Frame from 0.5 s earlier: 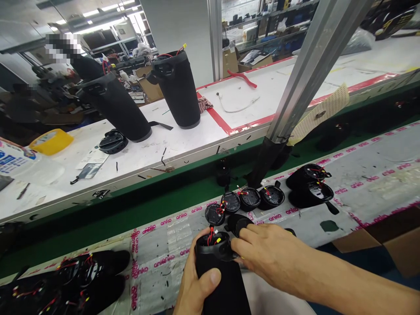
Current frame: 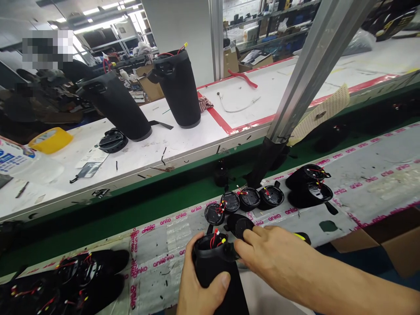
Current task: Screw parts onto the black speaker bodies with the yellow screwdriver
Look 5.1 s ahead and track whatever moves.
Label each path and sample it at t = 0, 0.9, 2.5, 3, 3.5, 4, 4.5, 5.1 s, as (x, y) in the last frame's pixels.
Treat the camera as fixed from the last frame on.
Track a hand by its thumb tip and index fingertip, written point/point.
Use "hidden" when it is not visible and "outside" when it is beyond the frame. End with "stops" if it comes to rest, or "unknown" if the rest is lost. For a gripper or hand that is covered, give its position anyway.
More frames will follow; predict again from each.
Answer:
yellow and black screwdriver: (299, 237) (256, 248) hidden (304, 246) (308, 242) (256, 254) (250, 251) (306, 235)
left hand: (223, 267)/(202, 235) (205, 260)/(204, 231) (200, 249)/(210, 237) (214, 269)/(204, 236) (221, 272)/(202, 242) (210, 265)/(208, 238) (213, 258)/(211, 230) (227, 262)/(214, 231)
right hand: (250, 253)/(246, 259) (243, 244)/(242, 249) (240, 250)/(236, 256) (260, 257)/(241, 259) (265, 263)/(248, 266) (246, 250)/(245, 255) (261, 246)/(248, 250) (258, 253)/(249, 264)

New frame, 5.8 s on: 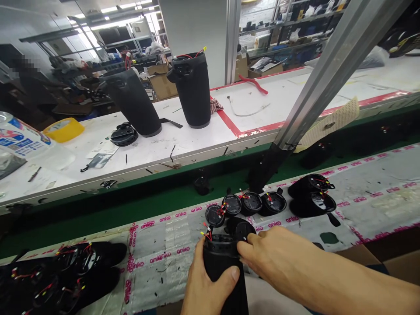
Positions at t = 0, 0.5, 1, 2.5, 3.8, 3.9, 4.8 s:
yellow and black screwdriver: hidden hidden (302, 221) (243, 258) stops
left hand: (232, 263)/(208, 234) (223, 259)/(221, 230) (225, 261)/(221, 228) (221, 265)/(222, 230) (224, 262)/(214, 229) (225, 265)/(212, 230) (228, 261)/(209, 229)
right hand: (262, 260)/(255, 269) (267, 243)/(257, 251) (257, 246)/(252, 246) (248, 257)/(238, 260) (241, 256)/(243, 264) (240, 256)/(242, 264) (246, 254)/(242, 261)

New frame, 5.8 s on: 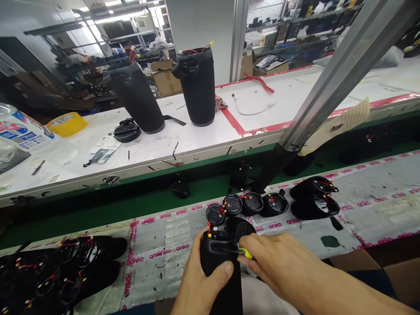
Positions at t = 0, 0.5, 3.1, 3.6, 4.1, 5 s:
yellow and black screwdriver: (247, 254) (242, 256) hidden (237, 245) (239, 254) (245, 252)
black speaker body: (221, 271) (220, 271) (196, 216) stops
black speaker body: (180, 188) (180, 188) (159, 185) (176, 257) (217, 267) (213, 267)
left hand: (228, 258)/(211, 228) (226, 257)/(210, 229) (167, 187)/(150, 181) (154, 242)/(157, 221) (194, 260)/(207, 232) (188, 261)/(198, 231)

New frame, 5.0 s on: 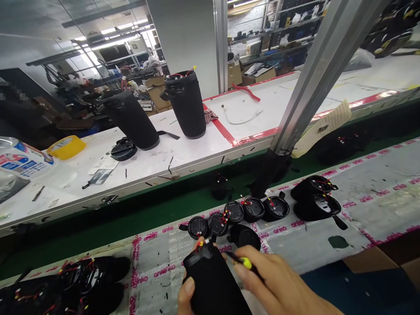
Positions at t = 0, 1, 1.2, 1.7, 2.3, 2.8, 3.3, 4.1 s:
yellow and black screwdriver: (247, 263) (249, 273) (249, 275) (246, 270) (247, 276) (251, 274) (256, 272) (257, 265)
black speaker body: (214, 283) (215, 281) (215, 281) (216, 288) (218, 288) (222, 289) (221, 287) (199, 278)

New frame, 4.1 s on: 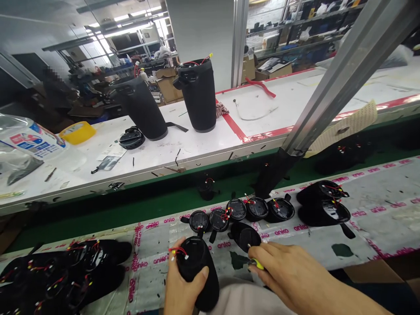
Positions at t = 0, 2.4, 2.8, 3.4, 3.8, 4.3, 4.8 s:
yellow and black screwdriver: (259, 264) (243, 261) (255, 259) (247, 266) (240, 269) stops
black speaker body: (207, 186) (211, 273) (224, 269) (222, 274) (221, 274) (219, 271) (219, 269)
left hand: (202, 264)/(186, 240) (192, 236)/(200, 228) (179, 252)/(205, 232) (205, 255)/(207, 244) (210, 260)/(205, 245) (216, 263)/(200, 244) (212, 259)/(197, 245)
right hand: (255, 264)/(254, 269) (231, 276)/(225, 247) (242, 273)/(235, 246) (245, 269)/(235, 263) (244, 268)/(234, 270) (245, 270)/(237, 273) (241, 273)/(236, 278)

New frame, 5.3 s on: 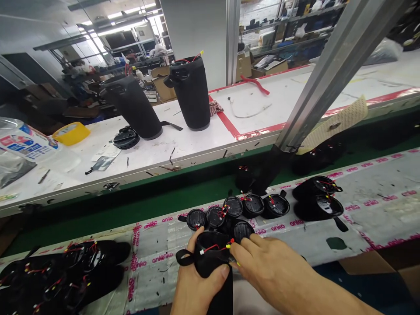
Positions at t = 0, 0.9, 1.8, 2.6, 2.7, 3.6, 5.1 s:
yellow and black screwdriver: (238, 263) hidden (257, 240) (240, 259) (238, 260) hidden (301, 229)
black speaker body: (215, 270) (217, 270) (217, 272) (210, 262) (212, 264) (215, 279) (219, 278)
left hand: (221, 263)/(203, 228) (223, 264)/(207, 231) (221, 257)/(209, 230) (184, 246)/(195, 235) (190, 248)/(198, 234) (207, 268)/(210, 238) (219, 263)/(216, 231)
right hand: (244, 260)/(236, 263) (247, 260)/(240, 264) (246, 241)/(241, 245) (227, 286)/(226, 254) (226, 287)/(225, 257) (238, 257)/(237, 263) (257, 249)/(243, 247)

